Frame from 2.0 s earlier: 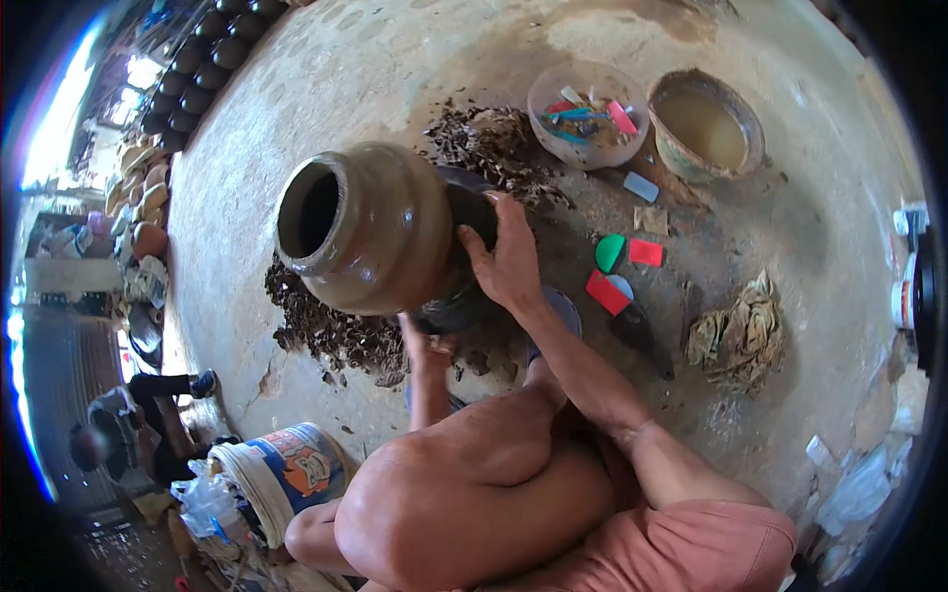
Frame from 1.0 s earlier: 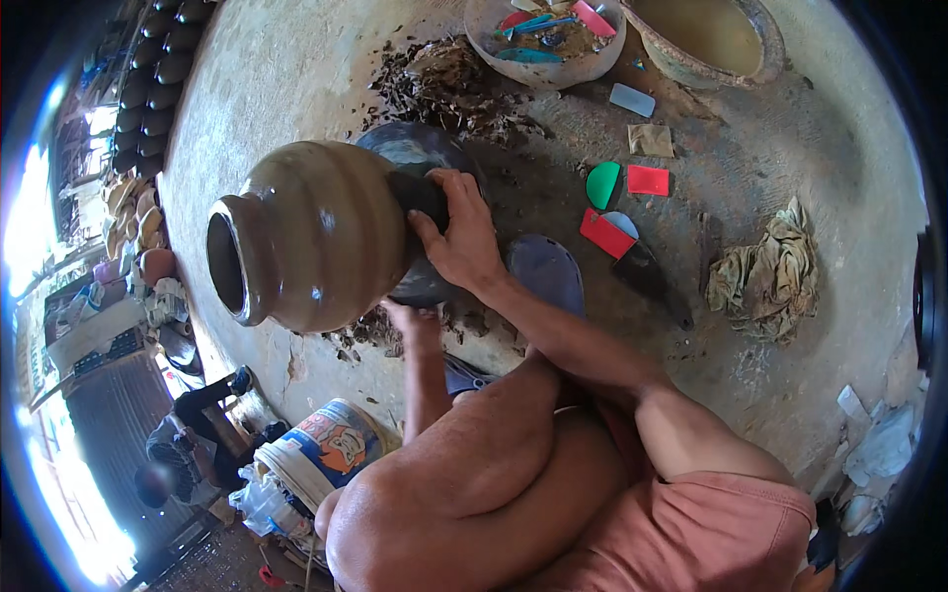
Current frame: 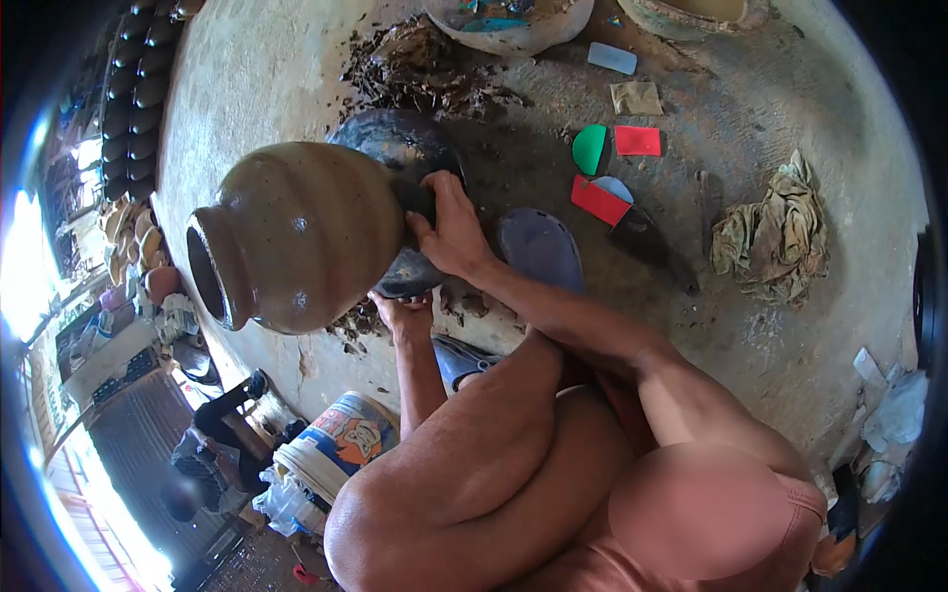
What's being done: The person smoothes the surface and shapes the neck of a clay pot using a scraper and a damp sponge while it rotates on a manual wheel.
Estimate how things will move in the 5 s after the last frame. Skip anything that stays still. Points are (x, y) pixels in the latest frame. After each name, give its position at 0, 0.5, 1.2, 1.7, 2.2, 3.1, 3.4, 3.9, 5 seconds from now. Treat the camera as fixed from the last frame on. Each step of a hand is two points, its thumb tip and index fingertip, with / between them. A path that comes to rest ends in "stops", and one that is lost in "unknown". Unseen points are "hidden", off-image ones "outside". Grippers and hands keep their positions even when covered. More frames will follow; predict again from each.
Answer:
wet brown clay pot: (299, 237) (298, 228) (312, 214) (353, 137) (338, 143) (342, 136) (339, 145) (332, 155) (334, 151)
black manual pottery wheel: (401, 198) (410, 196) (422, 189) (412, 219) (401, 226) (397, 225) (393, 229) stops
dark gray rectangular scraper: (413, 197) (661, 136) (716, 245) stops
left hand: (366, 284)/(388, 269) (362, 277)/(383, 265) (389, 276)/(411, 264) (426, 249)/(440, 243) (437, 242)/(460, 233) (426, 243)/(447, 234) (374, 239)/(387, 239) (426, 247)/(434, 259) (415, 247)/(418, 256)
right hand: (415, 213)/(428, 181) (647, 153)/(672, 120) (664, 259)/(669, 231) (602, 222)/(585, 195) (473, 241)/(447, 231) (451, 233)/(431, 223) (445, 233)/(421, 225) (434, 250)/(410, 247) (447, 235)/(422, 232)

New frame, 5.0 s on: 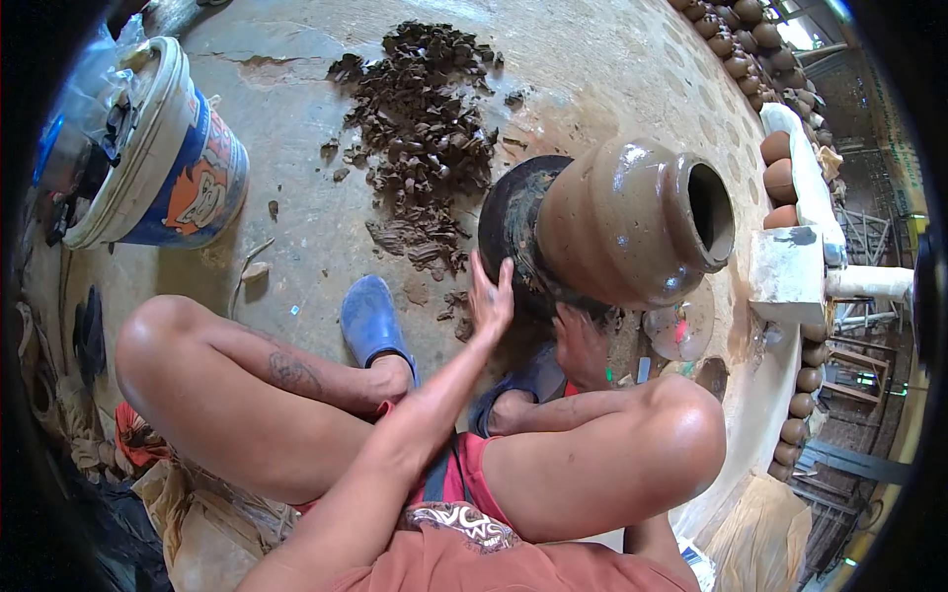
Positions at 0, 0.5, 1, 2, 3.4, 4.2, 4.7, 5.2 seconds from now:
wet brown clay pot: (633, 223) (630, 219) (632, 222) (630, 220) (531, 156) (485, 129) (490, 151) (479, 164)
black manual pottery wheel: (529, 240) (528, 244) (532, 243) (529, 239) (525, 262) (502, 243) (523, 256) (525, 266)
long red plastic scraper: (571, 392) (571, 392) (571, 392) (571, 392) (571, 392) (572, 391) (703, 331) (650, 305)
left hand: (509, 257)/(472, 243) (502, 206)/(465, 192) (503, 217)/(472, 208) (476, 264)/(481, 262) (454, 201)/(446, 207) (443, 208)/(433, 204) (462, 224)/(448, 212) (457, 229)/(445, 220)
right hand: (560, 310)/(564, 291) (583, 319)/(589, 300) (570, 322)/(577, 302) (553, 307)/(559, 286) (520, 466)/(532, 462) (565, 406)/(574, 397) (697, 336)/(705, 327) (660, 314)/(657, 313)

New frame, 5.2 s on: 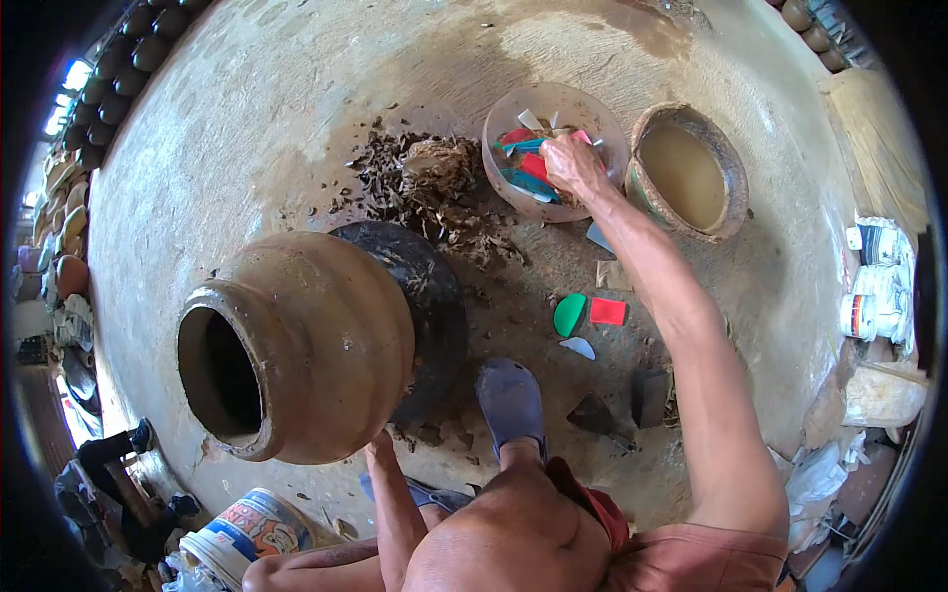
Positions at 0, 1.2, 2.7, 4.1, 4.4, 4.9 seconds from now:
wet brown clay pot: (296, 346) (261, 339) (250, 334) (255, 338) (257, 334) (271, 343)
black manual pottery wheel: (419, 314) (386, 330) (380, 329) (376, 318) (379, 313) (381, 312)
long red plastic scraper: (536, 166) (389, 276) (393, 291) (391, 308) (397, 303) (401, 319)
left hand: (345, 396)/(343, 386) (368, 405)/(393, 398) (328, 386)/(354, 377) (329, 392)/(353, 375) (321, 386)/(348, 373) (330, 391)/(346, 379)
right hand: (555, 157)/(552, 158) (412, 299)/(395, 277) (408, 320)/(412, 309) (410, 339)/(403, 313) stops

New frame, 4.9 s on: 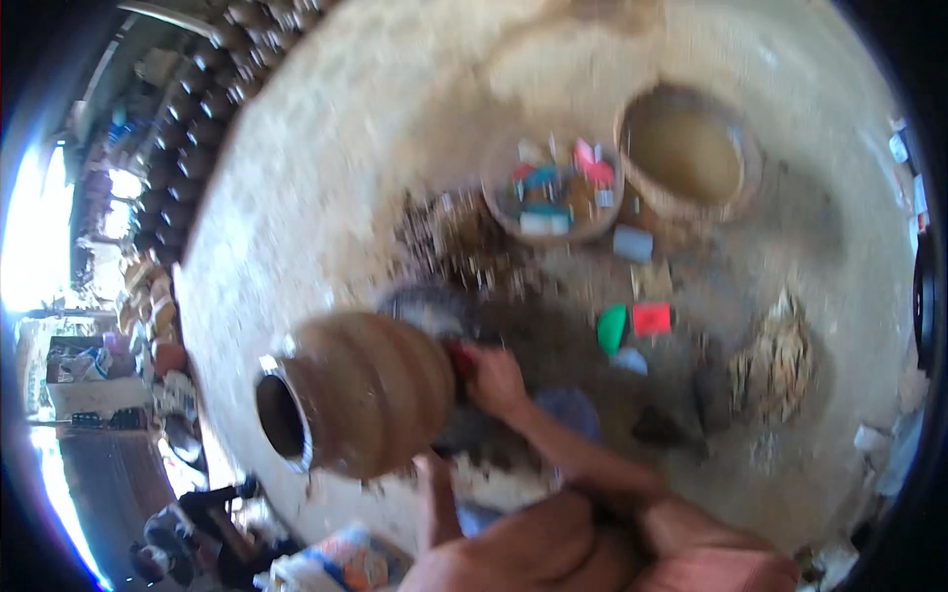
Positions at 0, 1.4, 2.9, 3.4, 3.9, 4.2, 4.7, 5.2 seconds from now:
wet brown clay pot: (355, 394) (407, 369) (339, 391) (335, 393) (333, 391) (333, 394) (344, 387) (349, 386)
black manual pottery wheel: (452, 355) (500, 333) (446, 355) (443, 360) (444, 349) (441, 354) (461, 366) (458, 360)
long red plastic scraper: (461, 360) (492, 350) (453, 365) (441, 362) (445, 366) (458, 390) (441, 328) (450, 353)
left hand: (411, 430)/(428, 419) (468, 425)/(489, 408) (411, 426)/(428, 417) (410, 437)/(435, 426) (395, 417)/(409, 406) (375, 411)/(391, 400) (412, 431)/(429, 418) (425, 430)/(451, 412)
right hand: (471, 371)/(459, 348) (490, 364)/(475, 342) (470, 382)/(464, 364) (466, 378)/(458, 358) (466, 388)/(458, 364) (478, 393)/(471, 373) (461, 338)/(438, 319) (473, 358)/(450, 344)

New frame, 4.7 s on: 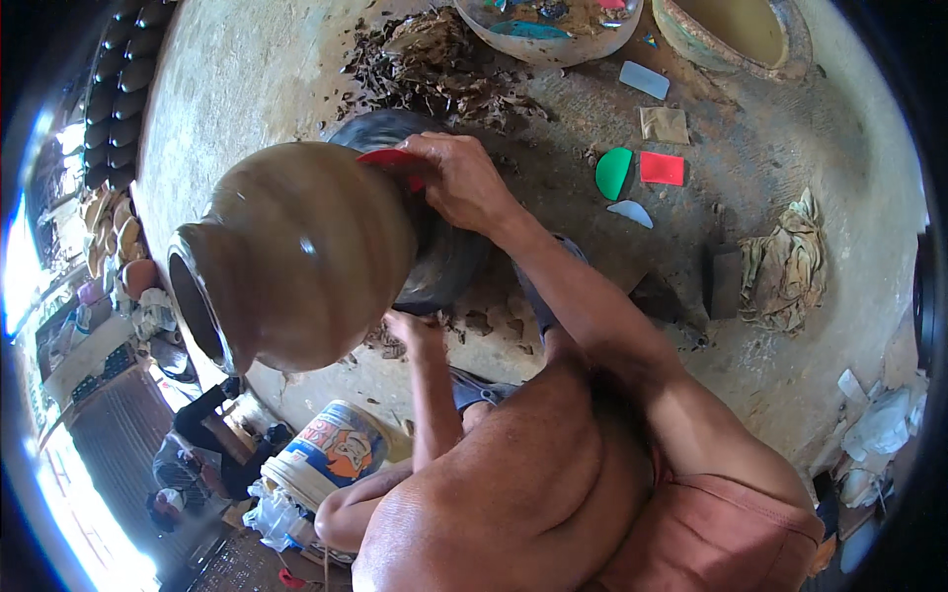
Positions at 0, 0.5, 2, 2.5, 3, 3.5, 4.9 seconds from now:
wet brown clay pot: (295, 256) (300, 254) (314, 234) (318, 232) (301, 245) hidden hidden
black manual pottery wheel: (427, 215) (423, 208) (436, 180) (440, 182) (420, 192) hidden hidden
long red plastic scraper: (394, 166) (407, 195) (411, 202) (404, 200) (388, 224) (401, 257) (404, 39)
left hand: (374, 296)/(394, 278) (387, 293)/(417, 269) (409, 283)/(442, 266) (393, 281)/(419, 265) (369, 289)/(386, 279) unknown
right hand: (421, 176)/(390, 154) (436, 201)/(406, 183) (440, 222)/(407, 199) (436, 218)/(403, 198) (428, 227)/(398, 210) (436, 250)/(407, 236) (422, 33)/(425, 34)

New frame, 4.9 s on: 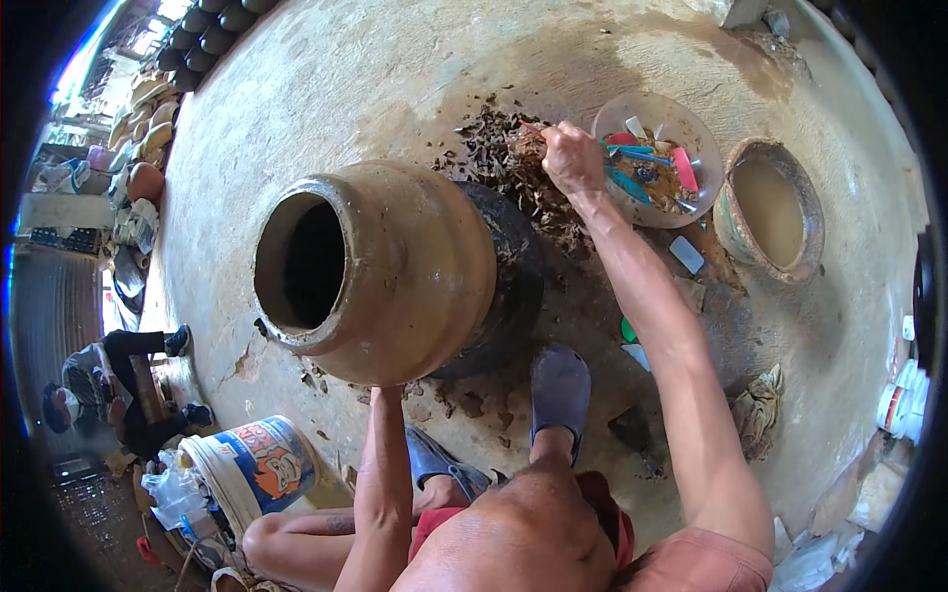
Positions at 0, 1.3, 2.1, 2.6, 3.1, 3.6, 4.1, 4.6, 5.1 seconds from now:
wet brown clay pot: hidden hidden hidden hidden (384, 265) (348, 271) (387, 259) (407, 248) (409, 246)
black manual pottery wheel: hidden hidden hidden hidden (502, 295) (470, 316) (503, 314) (517, 312) (517, 306)
long red plastic scraper: (533, 136) (636, 171) (544, 159) (485, 197) (489, 224) (446, 265) (490, 256) (509, 256) (510, 251)
right hand: (550, 140)/(551, 142) (658, 170)/(651, 163) (578, 159)/(574, 126) (510, 215)/(484, 186) (512, 237)/(485, 210) (513, 260)/(496, 240) (533, 271)/(515, 244) (534, 279)/(513, 244) (537, 282)/(513, 242)

